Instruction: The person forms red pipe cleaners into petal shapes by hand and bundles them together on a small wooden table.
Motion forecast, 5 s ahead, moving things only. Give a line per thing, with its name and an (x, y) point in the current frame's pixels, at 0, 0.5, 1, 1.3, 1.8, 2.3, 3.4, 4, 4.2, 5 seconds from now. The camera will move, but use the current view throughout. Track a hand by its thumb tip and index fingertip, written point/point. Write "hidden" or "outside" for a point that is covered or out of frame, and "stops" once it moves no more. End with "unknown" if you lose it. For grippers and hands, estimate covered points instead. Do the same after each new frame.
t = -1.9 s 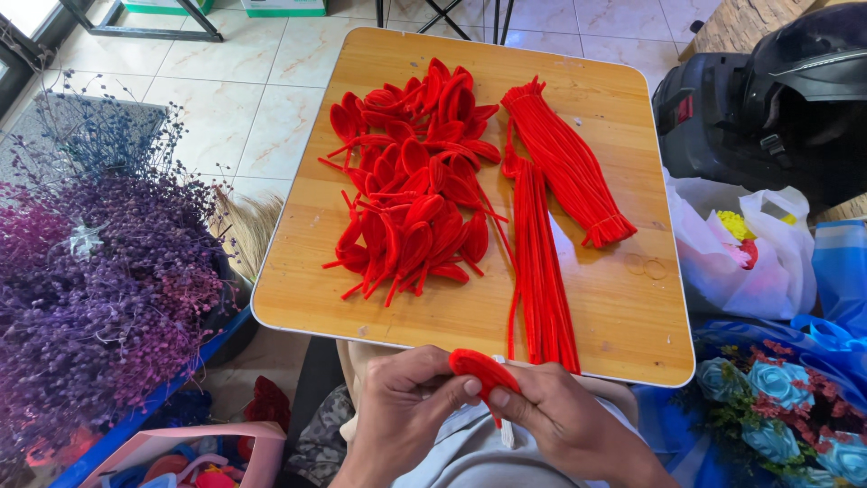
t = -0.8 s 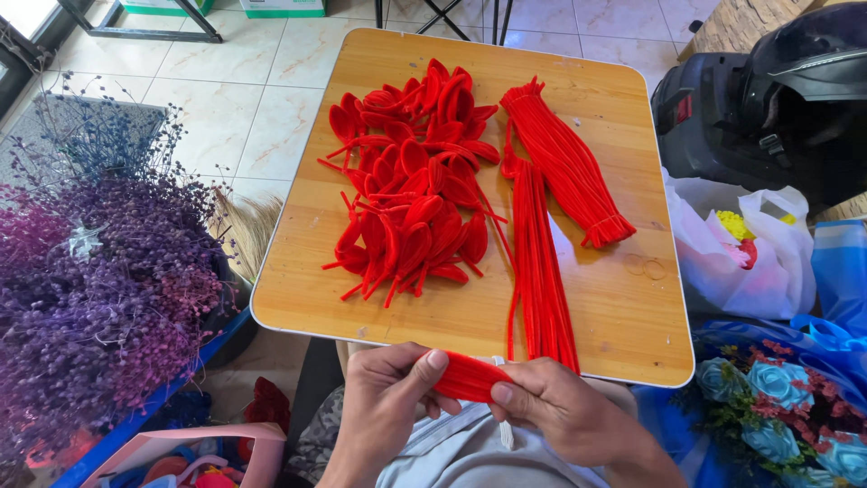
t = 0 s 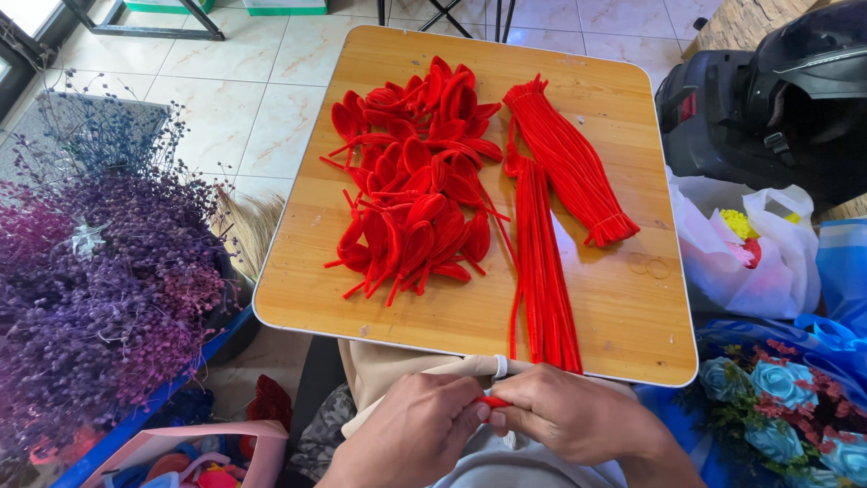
red pipe cleaner petal: (488, 401) (479, 404) (474, 396) (457, 398) (455, 396) (449, 397) (470, 388) (501, 421) (490, 416) (490, 415)
left hand: (484, 407)/(467, 422) (478, 403)/(463, 422) (482, 398)/(470, 416) (480, 400)/(473, 419) (480, 391)/(477, 411) (473, 391)/(460, 419) (469, 386)/(484, 384) (504, 432)/(480, 441) (495, 423)/(491, 420) (492, 420)/(487, 422)
right hand: (481, 415)/(519, 428) (497, 401)/(477, 393) (486, 413)/(478, 389) (483, 408)/(477, 391) (485, 402)/(477, 382) (503, 393)/(476, 381) (479, 411)/(479, 413) (501, 385)/(505, 391) (493, 390)/(500, 396) (496, 395)/(505, 401)

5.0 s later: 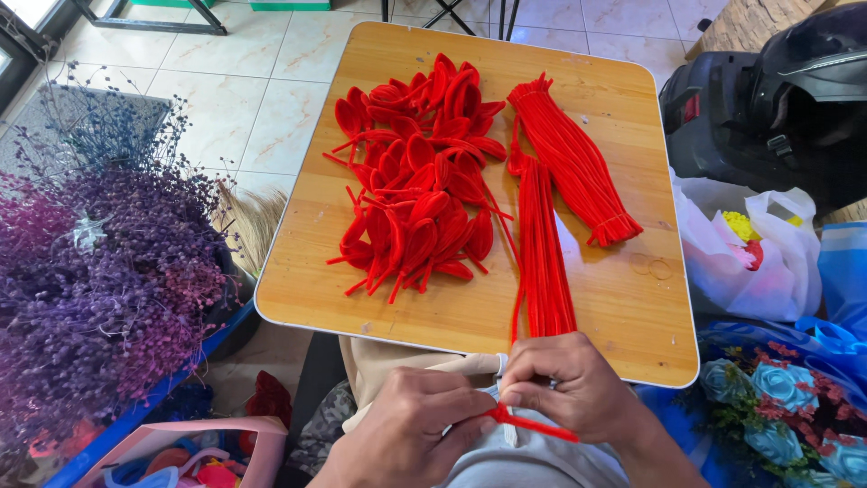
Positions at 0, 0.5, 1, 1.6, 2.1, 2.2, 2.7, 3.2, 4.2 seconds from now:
red pipe cleaner petal: (493, 413) (498, 390) (463, 389) (463, 392) (457, 394) (461, 400) (457, 372) (478, 368) (479, 369)
left hand: (496, 418)/(491, 420) (472, 390)/(503, 376) (482, 387)/(491, 397) (482, 391)/(493, 396) (480, 400)/(481, 412) (484, 400)/(479, 419) (483, 373)/(471, 335) (480, 360)/(482, 359) (488, 356)/(481, 372)
right hand: (500, 394)/(508, 399) (496, 392)/(499, 401) (505, 393)/(497, 375) (496, 381)/(500, 394) (490, 397)/(491, 385) (491, 403)/(497, 395) (498, 381)/(502, 396) (479, 384)/(484, 416) (474, 386)/(478, 415)

